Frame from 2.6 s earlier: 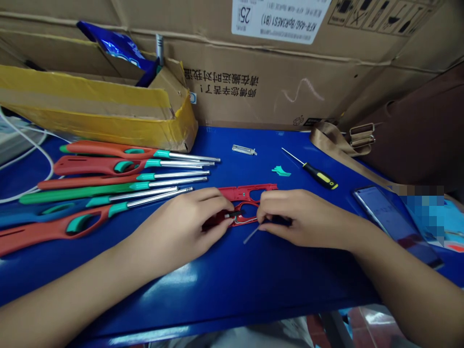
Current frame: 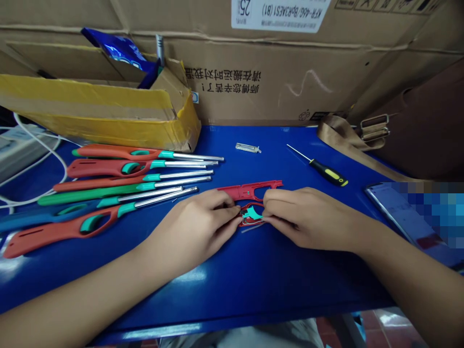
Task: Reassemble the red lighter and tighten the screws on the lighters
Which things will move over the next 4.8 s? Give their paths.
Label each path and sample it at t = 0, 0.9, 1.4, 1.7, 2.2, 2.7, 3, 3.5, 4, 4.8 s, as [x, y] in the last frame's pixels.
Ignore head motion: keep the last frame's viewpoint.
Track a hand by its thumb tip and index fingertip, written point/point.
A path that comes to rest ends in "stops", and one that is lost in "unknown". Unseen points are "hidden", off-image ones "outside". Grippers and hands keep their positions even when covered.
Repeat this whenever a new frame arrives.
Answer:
teal plastic trigger: [252, 214] [253, 217] [253, 210] [255, 211] [253, 210] [254, 210] [254, 211] [260, 208] stops
small clear fuel tank: [248, 148] [248, 148] [248, 148] [248, 148] [248, 148] [248, 148] [248, 148] [248, 148] [246, 148] [232, 209]
left hand: [240, 219]/[243, 217] [241, 226]/[239, 221] [241, 220]/[237, 217] [240, 221]/[239, 214] [239, 220]/[238, 216] [241, 222]/[242, 214] [243, 222]/[242, 216] [242, 221]/[245, 209] [247, 241]/[229, 237] [241, 213]/[251, 207]
right hand: [269, 218]/[273, 225] [266, 217]/[269, 228] [260, 214]/[268, 214] [264, 199]/[267, 208] [263, 216]/[263, 218] [260, 211]/[266, 210] [259, 207]/[263, 210] [267, 182]/[266, 182] [256, 155]/[256, 145] [253, 210]/[243, 204]

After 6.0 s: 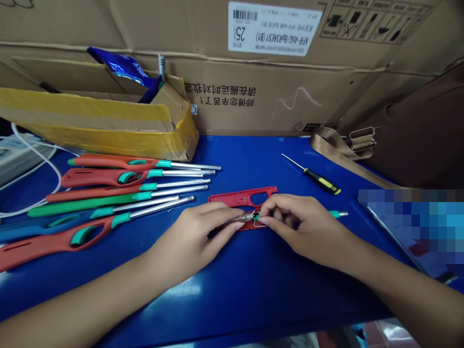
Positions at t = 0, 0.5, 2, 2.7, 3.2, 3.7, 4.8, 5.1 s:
left hand: [240, 227]/[251, 218] [239, 229]/[255, 220] [240, 225]/[252, 217] [239, 226]/[253, 221] [240, 227]/[251, 226] stops
right hand: [263, 218]/[263, 223] [263, 218]/[260, 223] [263, 217]/[260, 223] [262, 218]/[260, 224] [262, 220]/[259, 228] [261, 219]/[258, 227] [260, 224]/[256, 230] [259, 226]/[254, 228]

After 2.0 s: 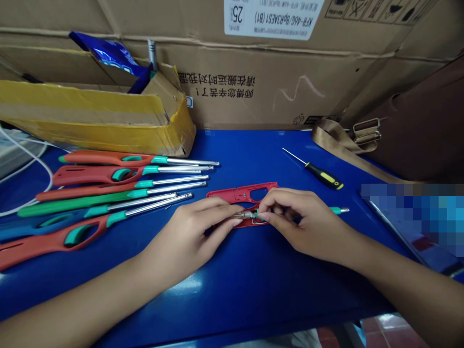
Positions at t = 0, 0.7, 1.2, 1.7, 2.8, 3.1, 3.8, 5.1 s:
small clear fuel tank: [240, 216] [240, 217] [240, 219] [241, 220] stops
left hand: [239, 222]/[252, 214] [239, 224]/[253, 218] [239, 224]/[251, 223] stops
right hand: [263, 214]/[260, 219] [263, 215]/[260, 221] [262, 217]/[259, 225] [261, 216]/[258, 224] [261, 221]/[256, 227] [259, 223]/[254, 225] [264, 221]/[255, 228] [262, 219]/[253, 223]

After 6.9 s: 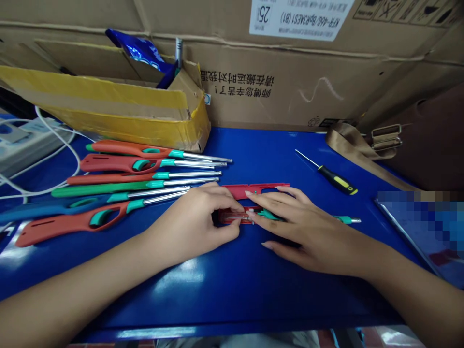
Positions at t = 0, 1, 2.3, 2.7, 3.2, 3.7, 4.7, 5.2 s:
red lighter body with metal nozzle: [257, 217] [269, 216] [261, 216] [261, 216] [261, 216] [261, 216] [256, 223] [257, 223]
red lighter casing cover: [253, 190] [253, 190] [256, 192] [255, 192] [270, 191] [266, 201] [253, 214] [255, 215]
small clear fuel tank: [232, 217] [241, 211] [234, 216] [234, 216] [234, 216] [234, 216] hidden hidden
left hand: [237, 220]/[247, 217] [239, 224]/[265, 220] [185, 197]/[185, 200] [164, 200]/[167, 204] [182, 198]/[182, 209] [211, 196]/[219, 191] [221, 227]/[228, 212] [222, 228]/[229, 214]
right hand: [270, 244]/[248, 220] [279, 219]/[277, 221] [285, 199]/[274, 199] [282, 200]/[276, 201] [290, 184]/[288, 184] [280, 196]/[271, 189] [267, 223]/[256, 203] [270, 225]/[259, 208]

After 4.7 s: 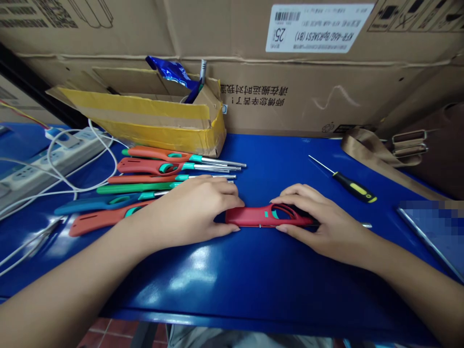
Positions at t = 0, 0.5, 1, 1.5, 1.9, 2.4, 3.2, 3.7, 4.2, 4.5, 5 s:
red lighter casing cover: [267, 216] [269, 217] [268, 217] [270, 211] [272, 211] [272, 211] [274, 211] [273, 210] [272, 210] [272, 209] [276, 212]

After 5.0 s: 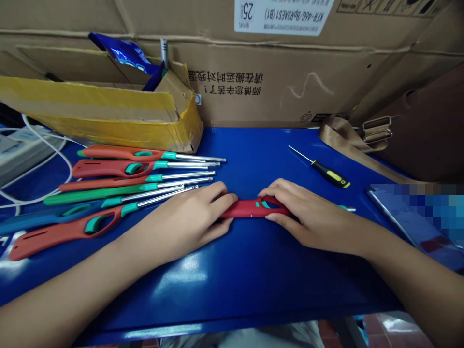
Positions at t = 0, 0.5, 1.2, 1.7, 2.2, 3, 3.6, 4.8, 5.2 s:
red lighter body with metal nozzle: [257, 215] [259, 208] [251, 201] [250, 199] [249, 203] [254, 206] [259, 199] [260, 196] [257, 195]
red lighter casing cover: [256, 207] [256, 201] [250, 194] [249, 193] [248, 197] [252, 200] [257, 192] [258, 190] [255, 189]
left hand: [229, 219]/[236, 203] [224, 208]/[231, 196] [227, 206]/[224, 195] [225, 204]/[224, 195] [227, 211]/[223, 208] [234, 215]/[229, 207] [238, 210]/[234, 199] [227, 212]/[237, 199] [226, 210]/[232, 195]
right hand: [268, 217]/[256, 201] [277, 214]/[277, 204] [280, 203]/[285, 201] [281, 200]/[281, 202] [281, 203]/[279, 204] [279, 205]/[281, 203] [286, 198]/[285, 196] [287, 196]/[287, 193] [284, 196]/[290, 192]

